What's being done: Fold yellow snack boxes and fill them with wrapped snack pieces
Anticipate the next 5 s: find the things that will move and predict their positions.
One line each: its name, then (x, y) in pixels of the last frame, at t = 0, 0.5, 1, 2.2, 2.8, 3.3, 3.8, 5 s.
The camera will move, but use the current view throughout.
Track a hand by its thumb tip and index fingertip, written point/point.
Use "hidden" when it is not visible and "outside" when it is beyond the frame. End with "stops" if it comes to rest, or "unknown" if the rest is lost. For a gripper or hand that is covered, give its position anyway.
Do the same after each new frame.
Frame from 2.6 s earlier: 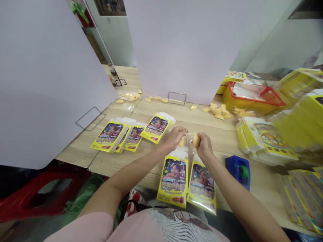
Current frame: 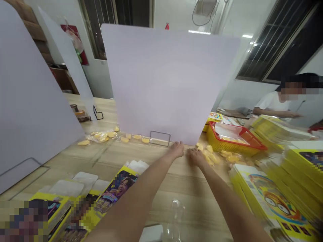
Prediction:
yellow snack box: (151, 235) (151, 235) outside outside outside outside outside outside
bunch of wrapped snack pieces: hidden hidden (181, 236) outside hidden hidden hidden hidden
bunch of wrapped snack pieces: hidden hidden hidden hidden (218, 183) (218, 183) (209, 171) (171, 239)
left hand: (182, 153)/(182, 147) (189, 164)/(185, 160) outside outside outside outside outside (166, 207)/(168, 217)

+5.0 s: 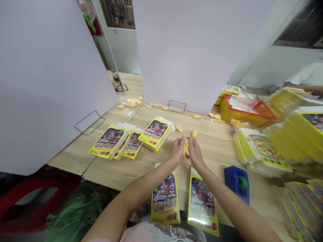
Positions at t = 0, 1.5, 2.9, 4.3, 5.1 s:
yellow snack box: (165, 196) (166, 199) (154, 188) stops
yellow snack box: (203, 201) (203, 201) (203, 201) (203, 201) (180, 198)
bunch of wrapped snack pieces: (186, 148) (181, 161) hidden hidden hidden
wrapped yellow snack piece: hidden hidden hidden (197, 164) (184, 171)
left hand: (183, 137)/(184, 144) (172, 191)/(170, 168) (189, 134)/(186, 127) (197, 164)/(195, 162) (181, 170)/(185, 164)
right hand: (190, 138)/(186, 141) (171, 171)/(169, 167) (198, 119)/(196, 116) unknown

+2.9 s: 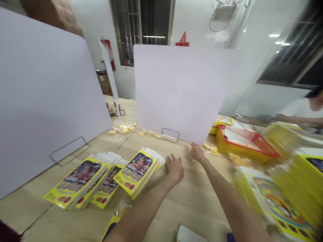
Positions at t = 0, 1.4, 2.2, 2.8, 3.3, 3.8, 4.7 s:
yellow snack box: (191, 236) (191, 236) outside stops
wrapped yellow snack piece: hidden (190, 225) (171, 236) hidden hidden hidden hidden
wrapped yellow snack piece: hidden (174, 177) (174, 177) (176, 175) (183, 193) (171, 214) (163, 236)
wrapped yellow snack piece: hidden (188, 178) (188, 178) (183, 176) (185, 199) (189, 225) outside
left hand: (184, 171)/(180, 161) (190, 226)/(187, 222) (166, 234)/(174, 222) (178, 182)/(177, 173) (188, 186)/(185, 192) (176, 202)/(174, 209) (162, 221)/(163, 229)

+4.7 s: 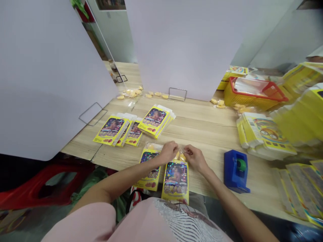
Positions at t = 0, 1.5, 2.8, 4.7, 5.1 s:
yellow snack box: (176, 179) (173, 204) outside (186, 207) (177, 202)
left hand: (176, 148)/(177, 152) (172, 198)/(165, 171) (179, 223)/(176, 216) (183, 194)/(187, 188) (185, 185)/(184, 178)
right hand: (186, 153)/(184, 151) (180, 197)/(172, 180) (197, 227)/(194, 225) unknown

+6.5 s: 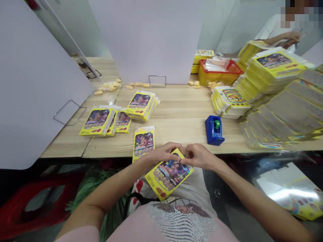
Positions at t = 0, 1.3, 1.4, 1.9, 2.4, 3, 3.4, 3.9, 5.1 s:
yellow snack box: (144, 144) (145, 149) (146, 151) (161, 179) (163, 176) (171, 177) (172, 176) (172, 179) (175, 173)
yellow snack box: (169, 174) (178, 115) stops
left hand: (182, 161)/(183, 156) (139, 142)/(137, 141) (141, 143)/(138, 141) (161, 167)/(157, 153) (161, 167)/(157, 157) (166, 164)/(166, 161) (168, 160)/(168, 162) (170, 161)/(169, 161) (173, 158)/(171, 152)
right hand: (181, 161)/(188, 159) (161, 131)/(162, 127) (154, 139)/(155, 134) (165, 156)/(156, 153) (171, 159)/(171, 152) (180, 167)/(181, 155) (181, 163)/(181, 160) (180, 161)/(180, 161) (219, 132)/(218, 134)

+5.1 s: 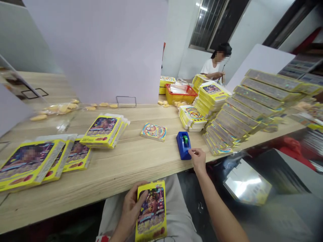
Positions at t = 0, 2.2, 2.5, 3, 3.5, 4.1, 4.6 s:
yellow snack box: (151, 212) (154, 129) stops
yellow snack box: (102, 128) (104, 132) (103, 137) (147, 220) stops
left hand: (148, 191)/(146, 183) (106, 130)/(99, 128) (101, 132)/(98, 124) (144, 211)/(138, 185) (145, 208)/(145, 194) (140, 196)/(138, 193) (143, 198)/(144, 195)
right hand: (189, 148)/(190, 150) (153, 135)/(152, 133) (130, 137)/(134, 129) (158, 194)/(151, 182) (150, 200)/(145, 193) (158, 192)/(159, 184) (155, 194)/(155, 191)

